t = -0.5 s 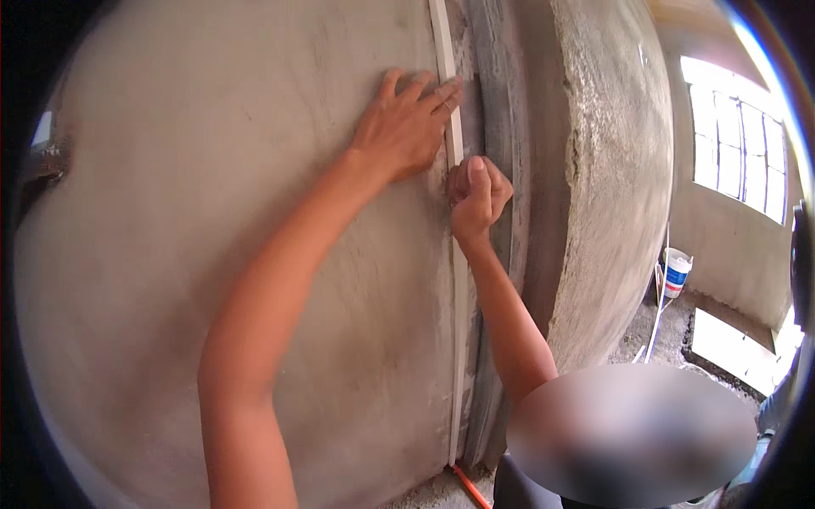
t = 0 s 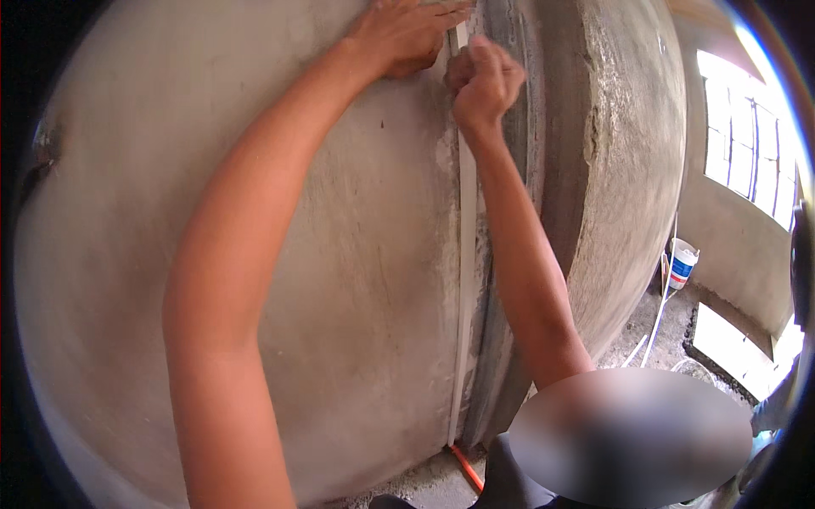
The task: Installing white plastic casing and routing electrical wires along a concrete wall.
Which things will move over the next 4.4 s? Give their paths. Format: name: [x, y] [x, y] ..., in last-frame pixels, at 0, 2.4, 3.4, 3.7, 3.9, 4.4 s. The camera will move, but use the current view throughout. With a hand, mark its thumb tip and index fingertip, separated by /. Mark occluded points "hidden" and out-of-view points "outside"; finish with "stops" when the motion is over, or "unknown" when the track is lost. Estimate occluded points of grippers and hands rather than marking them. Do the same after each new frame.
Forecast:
left hand: [434, 34]/[462, 10] [479, 354]/[475, 330] [454, 443]/[451, 452] [451, 438]/[457, 433] [456, 434]/[462, 427] [453, 423]/[462, 415]
right hand: [495, 42]/[477, 74] [451, 440]/[453, 436] [457, 441]/[457, 437] [456, 432]/[457, 428] [462, 428]/[465, 422] [459, 420]/[462, 412]

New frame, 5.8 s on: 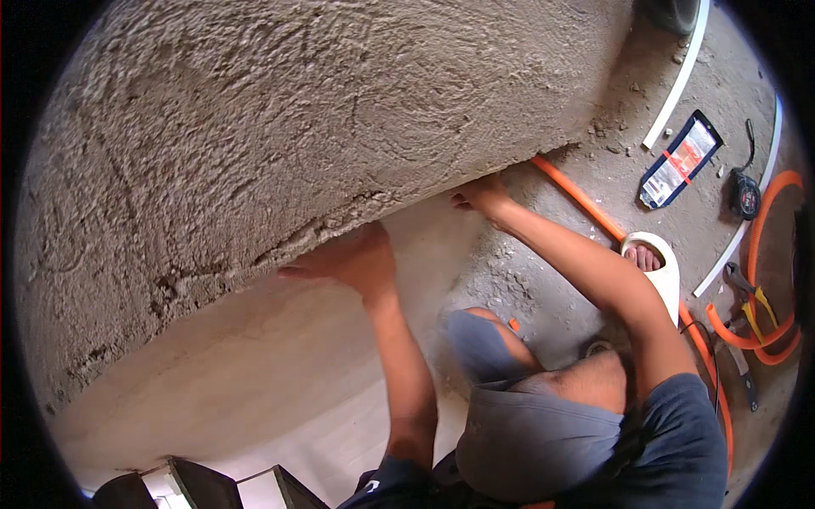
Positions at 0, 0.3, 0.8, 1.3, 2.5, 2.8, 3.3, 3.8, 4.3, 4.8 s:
left hand: [367, 193]/[280, 227] [403, 182]/[334, 184] [417, 201]/[375, 190] [300, 210]/[214, 259] unknown
right hand: [444, 173]/[448, 170] [442, 175]/[443, 171] [502, 165]/[493, 164] [407, 175]/[426, 193] [439, 438]/[442, 362] unknown

